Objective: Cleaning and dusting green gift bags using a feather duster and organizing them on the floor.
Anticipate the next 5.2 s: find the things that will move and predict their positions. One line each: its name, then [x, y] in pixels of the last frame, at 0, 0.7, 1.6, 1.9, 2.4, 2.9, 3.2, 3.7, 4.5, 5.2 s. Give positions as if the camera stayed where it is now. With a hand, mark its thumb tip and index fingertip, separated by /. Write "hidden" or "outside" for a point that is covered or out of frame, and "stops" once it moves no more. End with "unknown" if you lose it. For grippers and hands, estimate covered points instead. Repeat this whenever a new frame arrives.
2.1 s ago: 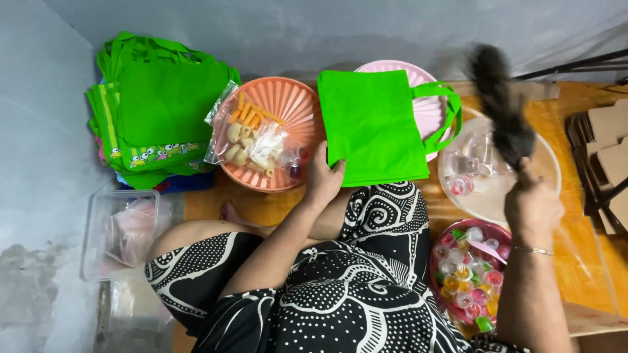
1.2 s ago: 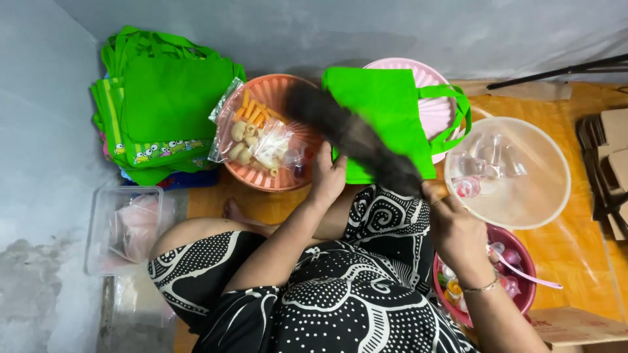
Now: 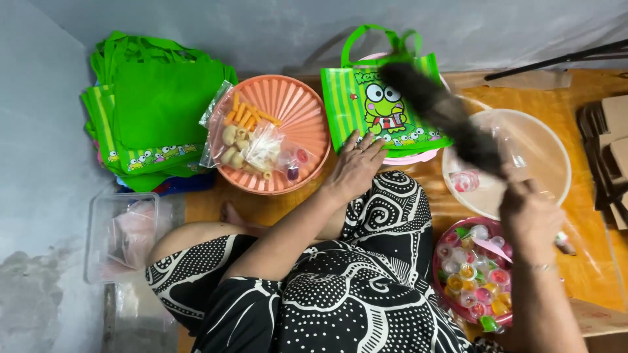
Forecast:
green Keroppi gift bag: [385, 110] [387, 109] [384, 109] [389, 107] [383, 113] [383, 111] [386, 107] [383, 111] [391, 111] [367, 147]
dark feather duster: [451, 120] [437, 98] [480, 92] [372, 139] [424, 89] [509, 95] [364, 127] [472, 123] [400, 222] [400, 222]
left hand: [378, 161]/[384, 151] [374, 160]/[387, 150] [375, 158]/[381, 157] [374, 161]/[378, 159] [370, 163]/[378, 157] [366, 163]/[376, 155] [366, 164]/[376, 155] [381, 167]/[380, 141] [381, 155]/[386, 142] [341, 108]/[353, 113]
right hand: [514, 188]/[505, 168] [496, 164]/[488, 150] [516, 167]/[515, 155] [463, 186]/[455, 173] [479, 169]/[471, 155] [535, 160]/[532, 155] [446, 190]/[439, 174] [478, 192]/[476, 181] [486, 111]/[454, 120] [366, 214]/[363, 205]

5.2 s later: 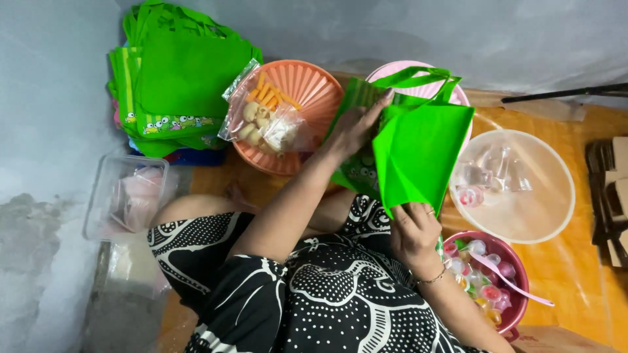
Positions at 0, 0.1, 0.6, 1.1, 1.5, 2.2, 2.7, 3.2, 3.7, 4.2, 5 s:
green Keroppi gift bag: [404, 147] [396, 155] [388, 174] [388, 191] [417, 160] [398, 213] [362, 208] [350, 219] [348, 205] [360, 199] [389, 204]
left hand: [388, 105]/[393, 112] [390, 108]/[382, 130] [374, 160]/[371, 158] [388, 192]/[373, 186] [366, 168]/[358, 166] [345, 200]/[345, 189] [340, 193]/[352, 172] [353, 197]/[362, 193] [331, 185]/[334, 179] [319, 171]/[324, 165] [369, 188]/[378, 158]
right hand: [392, 212]/[391, 203] [382, 222]/[380, 212] [373, 257]/[377, 244] [422, 185]/[438, 157] [475, 173]/[469, 169] [492, 229]/[478, 221] [398, 223]/[389, 215] [386, 224]/[367, 185] [373, 171]/[370, 158] [381, 252]/[388, 242] [429, 190]/[460, 153]

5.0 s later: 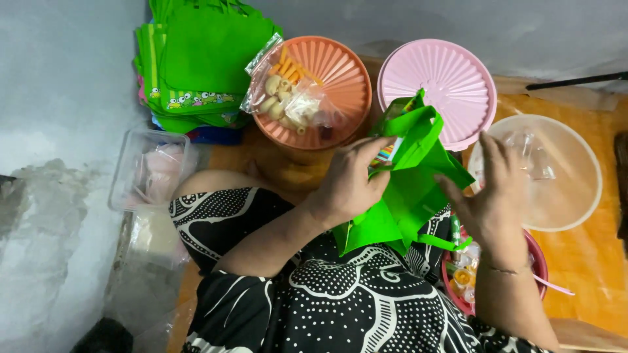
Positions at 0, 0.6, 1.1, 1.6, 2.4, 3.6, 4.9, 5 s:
green Keroppi gift bag: [402, 186] [409, 185] [408, 199] [389, 180] [409, 187] [373, 188] [400, 191] [396, 190]
packet of pale ring snacks: [285, 100] [285, 100] [285, 100] [285, 100] [285, 100] [249, 95] [391, 166] [389, 160]
left hand: [382, 170]/[391, 139] [363, 165]/[374, 134] [362, 164]/[380, 145] [351, 143]/[369, 120] [349, 162]/[363, 141] [363, 164]/[350, 169] [360, 175]/[368, 156] [358, 171]/[366, 155]
right hand: [445, 174]/[480, 135] [462, 134]/[486, 98] [411, 148]/[412, 138] [383, 198]/[378, 175] [393, 194]/[388, 180] [265, 126]/[263, 67] [409, 185]/[398, 158] [397, 176]/[400, 152]

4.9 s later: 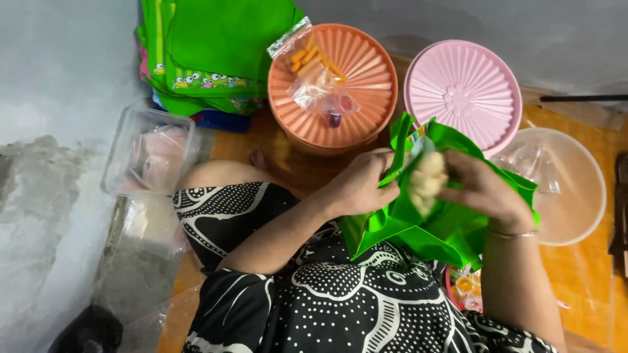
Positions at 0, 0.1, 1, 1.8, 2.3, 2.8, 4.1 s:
green Keroppi gift bag: [437, 206] [432, 205] [424, 192] [416, 196] [418, 196] [433, 211] [433, 208]
clear packet of jelly cups: [329, 101] [329, 101] [329, 101] [313, 82] [344, 76] [484, 198] hidden
left hand: [395, 185]/[405, 166] [394, 181]/[403, 165] [392, 175]/[393, 164] [398, 181]/[394, 176] [393, 185]/[403, 170] [402, 183]/[415, 154] [402, 190]/[419, 164]
right hand: [439, 199]/[431, 170] [422, 187]/[428, 162] [400, 182]/[420, 161] [306, 107]/[323, 65] [359, 72]/[356, 68] [510, 217]/[489, 178] [387, 97]/[384, 96]

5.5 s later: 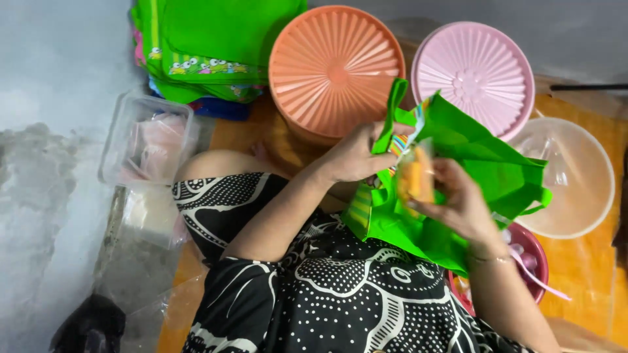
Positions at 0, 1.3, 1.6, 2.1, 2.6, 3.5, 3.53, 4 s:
green Keroppi gift bag: [446, 186] [462, 201] [462, 198] [499, 168] [409, 22] [355, 37] [354, 38] [345, 47]
packet of orange stick snacks: [417, 178] [322, 83] stops
left hand: [388, 157]/[415, 128] [396, 171]/[418, 144] [397, 182]/[419, 141] [381, 155]/[412, 100] outside [222, 28]/[241, 14] [206, 25]/[229, 15] [199, 56]/[162, 16]
right hand: [410, 211]/[422, 167] [491, 217]/[559, 207] [485, 240]/[527, 212] [581, 219]/[608, 196] [481, 50]/[491, 24] [382, 132]/[390, 86] [379, 130]/[391, 76] [350, 184]/[339, 160]

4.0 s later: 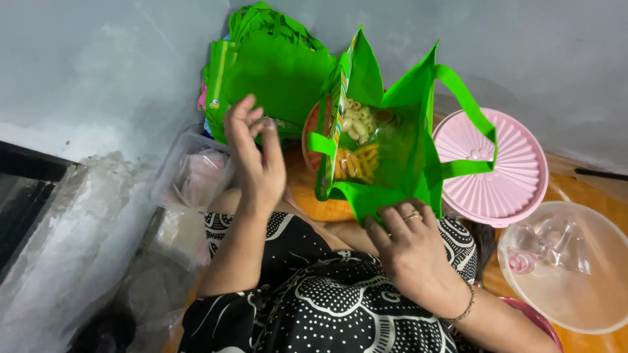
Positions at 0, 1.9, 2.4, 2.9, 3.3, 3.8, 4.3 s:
green Keroppi gift bag: [381, 132] [389, 161] [365, 140] [360, 132] [361, 131] [401, 143] [404, 137]
clear plastic water cup: hidden hidden [394, 166] [393, 160] [392, 155] [391, 149] [391, 149]
left hand: [277, 128]/[259, 102] [346, 202]/[353, 174] [348, 190]/[351, 141] [356, 205]/[369, 156] [342, 200]/[353, 152] [340, 198]/[353, 166] [366, 159]/[338, 114]

